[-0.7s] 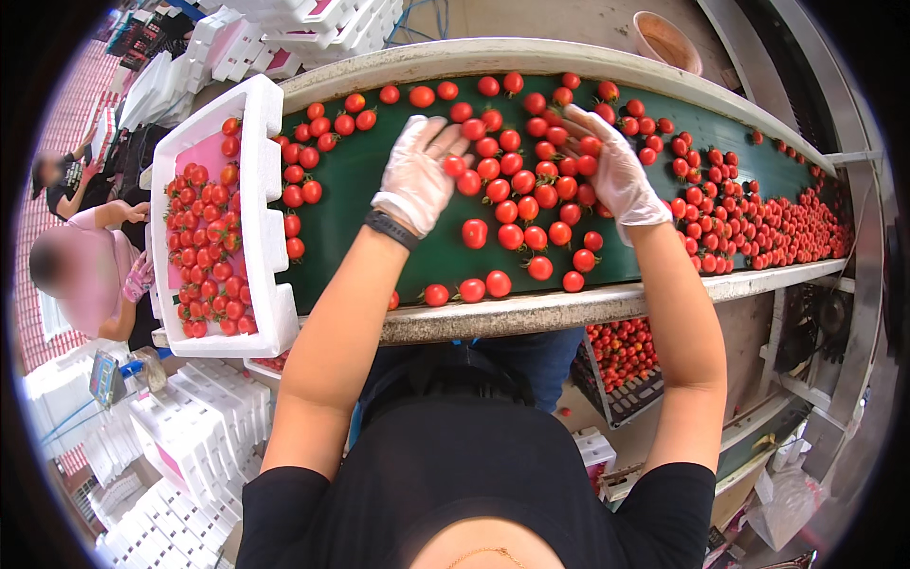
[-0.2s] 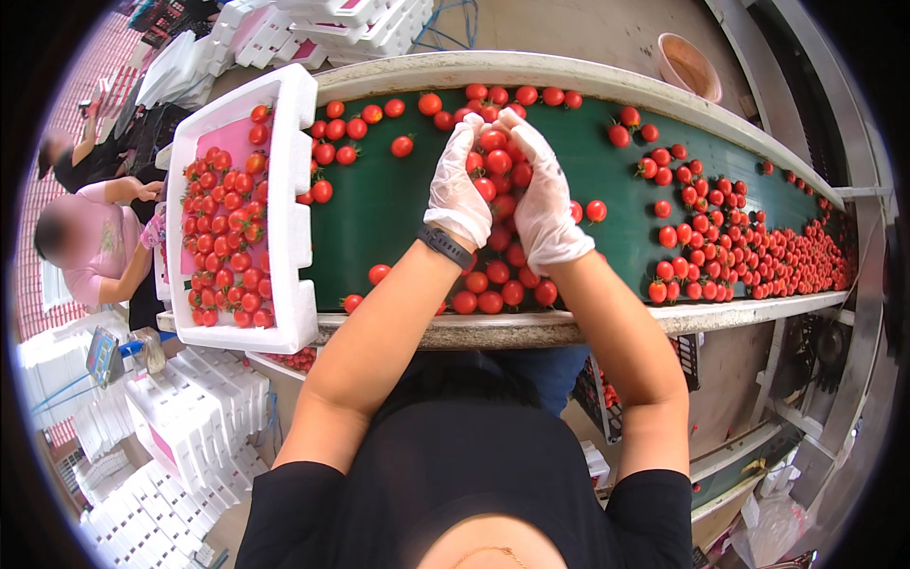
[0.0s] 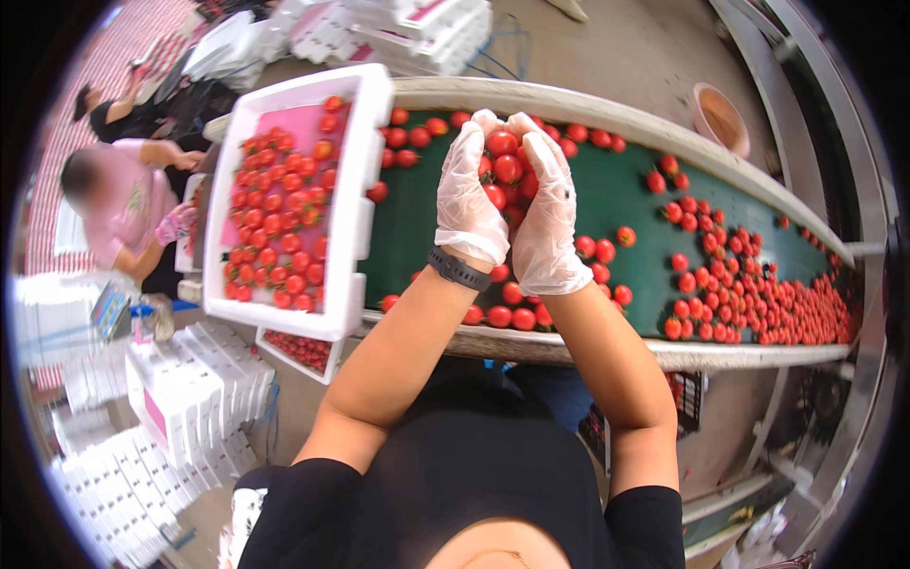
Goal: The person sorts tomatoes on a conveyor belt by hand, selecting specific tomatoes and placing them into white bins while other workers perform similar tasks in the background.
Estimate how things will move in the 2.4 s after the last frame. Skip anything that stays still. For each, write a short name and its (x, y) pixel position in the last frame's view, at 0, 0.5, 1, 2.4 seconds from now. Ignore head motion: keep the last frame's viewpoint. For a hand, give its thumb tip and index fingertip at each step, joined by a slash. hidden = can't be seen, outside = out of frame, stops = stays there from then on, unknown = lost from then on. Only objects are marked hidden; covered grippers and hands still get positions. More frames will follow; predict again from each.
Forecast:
handful of red tomatoes: (505, 171) (312, 165) hidden hidden
left hand: (467, 127)/(484, 119) (240, 149)/(262, 124) (479, 264)/(459, 221) (514, 252)/(516, 246)
right hand: (532, 138)/(516, 124) (438, 69)/(415, 68) (685, 284)/(689, 267) (538, 281)/(553, 248)

